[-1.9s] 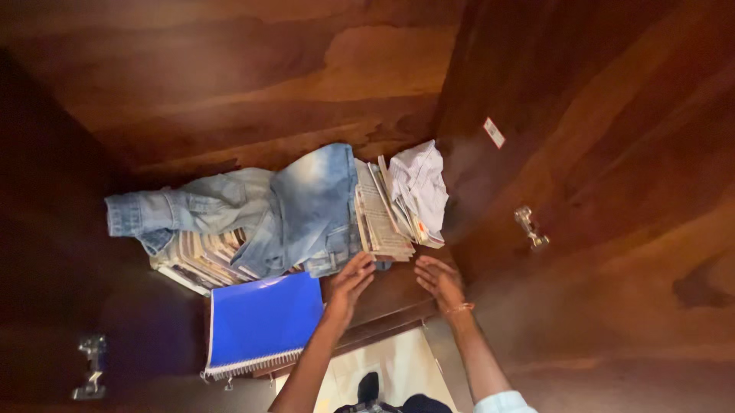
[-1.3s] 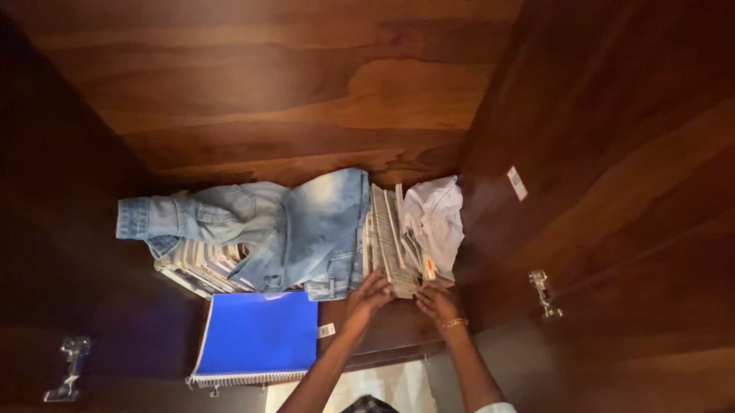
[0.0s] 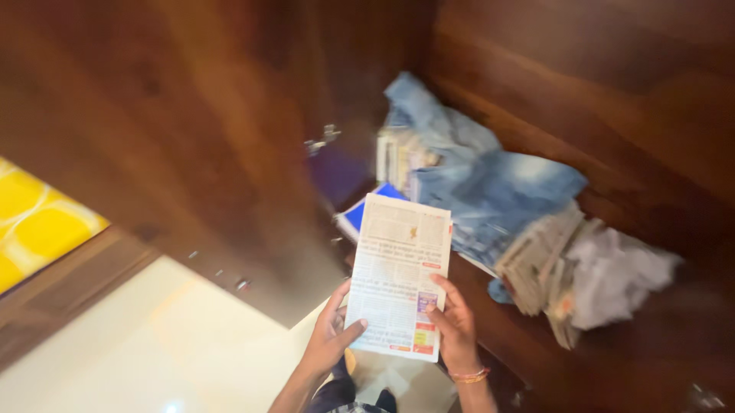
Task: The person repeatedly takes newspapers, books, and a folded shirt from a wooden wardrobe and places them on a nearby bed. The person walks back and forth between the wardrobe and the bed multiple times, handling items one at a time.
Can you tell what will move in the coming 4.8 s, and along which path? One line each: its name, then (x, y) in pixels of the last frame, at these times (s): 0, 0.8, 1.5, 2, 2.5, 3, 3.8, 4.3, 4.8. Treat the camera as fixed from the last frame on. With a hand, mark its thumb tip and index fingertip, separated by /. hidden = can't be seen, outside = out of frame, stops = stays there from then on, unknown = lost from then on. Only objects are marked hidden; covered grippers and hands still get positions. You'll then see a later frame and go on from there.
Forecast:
folded Hindi newspaper: (399, 278) (108, 364) outside (6, 223) (43, 143) (94, 89) (110, 43) (84, 9) outside
left hand: (366, 323)/(361, 279) outside/(69, 392) outside outside (16, 181)/(23, 165) (66, 120)/(73, 104) (119, 74)/(95, 68) (94, 39)/(71, 34) (69, 16)/(45, 15)
right hand: (426, 307)/(430, 276) (168, 360)/(158, 346) (47, 302)/(41, 291) (55, 226)/(52, 216) (74, 150)/(74, 142) (121, 100)/(122, 95) (147, 61)/(135, 41) (112, 23)/(106, 7) (90, 2)/outside

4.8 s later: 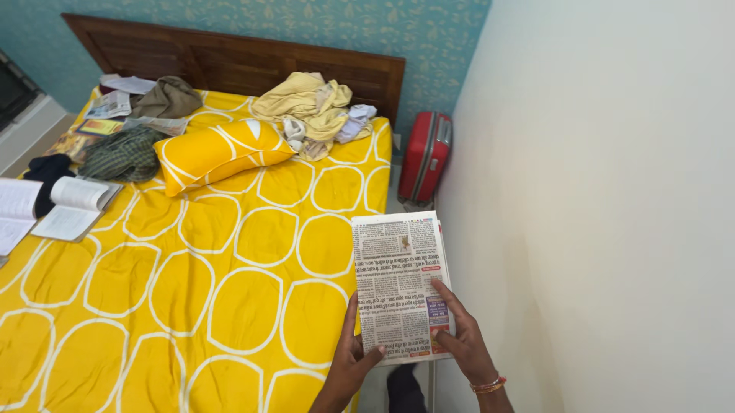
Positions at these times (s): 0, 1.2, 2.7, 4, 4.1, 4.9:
folded Hindi newspaper: (402, 288) (405, 99) (342, 94) hidden hidden hidden
left hand: (384, 350)/(356, 298) (406, 128)/(382, 116) (364, 108)/(353, 110) (372, 188)/(346, 194) (369, 203)/(343, 213) (430, 402)/outside
right hand: (435, 335)/(436, 283) (433, 111)/(420, 96) (366, 97)/(354, 94) (294, 131)/(289, 151) (273, 154)/(271, 176) (223, 351)/(231, 388)

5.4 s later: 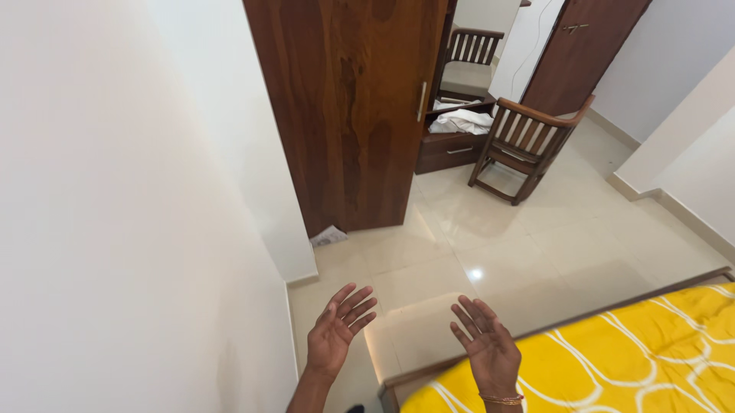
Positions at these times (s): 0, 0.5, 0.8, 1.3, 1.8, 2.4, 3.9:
left hand: (331, 303)/(354, 285) (347, 199)/(366, 193) (374, 162)/(392, 161) (432, 101)/(447, 104) (450, 62)/(460, 63) (436, 27)/(438, 28) (319, 39)/(308, 43)
right hand: (497, 320)/(475, 300) (482, 221)/(466, 212) (502, 192)/(490, 185) (538, 125)/(529, 120) (544, 75)/(533, 76) (506, 17)/(494, 20) (318, 14)/(309, 21)

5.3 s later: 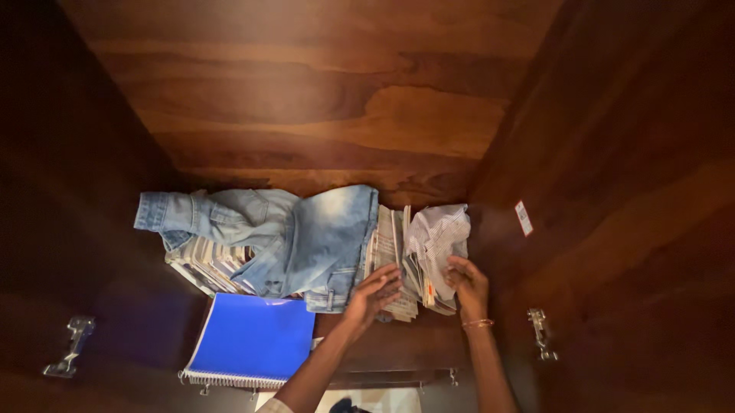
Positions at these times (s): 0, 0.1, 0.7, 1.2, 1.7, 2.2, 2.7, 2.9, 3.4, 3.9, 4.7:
white and purple English-learning book: (399, 250) (399, 250) (398, 241) (370, 251) (296, 363) outside outside outside outside outside outside
left hand: (386, 278)/(395, 263) (388, 278)/(394, 264) (380, 275)/(387, 261) (354, 288)/(356, 267) (298, 378)/(274, 342) outside outside outside outside outside outside
right hand: (449, 269)/(449, 257) (446, 267)/(446, 256) (400, 283)/(405, 268) (378, 303)/(378, 289) (337, 370)/(336, 342) outside outside outside outside outside outside

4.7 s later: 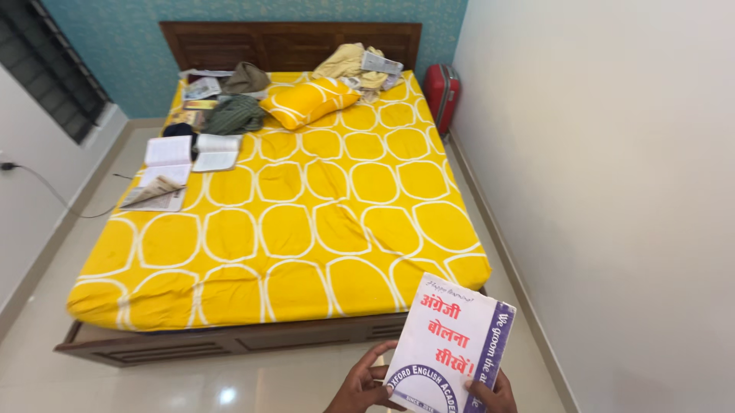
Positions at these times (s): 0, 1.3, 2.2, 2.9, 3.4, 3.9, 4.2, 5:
white and purple English-learning book: (449, 350) (572, 257) (537, 180) (503, 121) (481, 105) (450, 83) (435, 87) (426, 112)
left hand: (391, 392)/(395, 344) (563, 285)/(541, 258) (531, 187)/(513, 175) (500, 120)/(485, 110) (477, 105)/(464, 99) (447, 78)/(434, 76) (433, 85)/(421, 83) (424, 108)/(413, 114)
right hand: (469, 384)/(469, 356) (607, 268)/(597, 255) (560, 187)/(549, 185) (522, 125)/(508, 122) (499, 103)/(486, 104) (466, 76)/(459, 74) (454, 78)/(444, 74) (438, 100)/(432, 99)

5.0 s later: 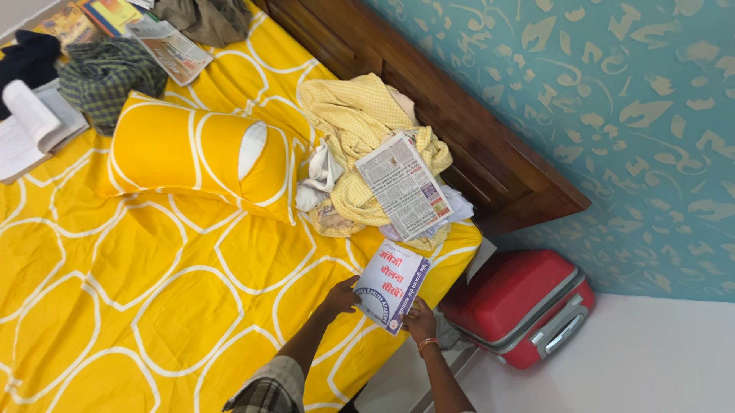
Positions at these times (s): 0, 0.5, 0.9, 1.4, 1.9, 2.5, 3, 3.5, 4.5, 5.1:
white and purple English-learning book: (390, 287) (368, 264) stops
left hand: (363, 299)/(361, 275) (355, 302)/(359, 281) (307, 349)/(330, 323) outside outside outside outside outside outside outside
right hand: (399, 314)/(407, 291) (429, 317)/(431, 305) (475, 407)/(469, 379) outside outside outside outside outside outside outside

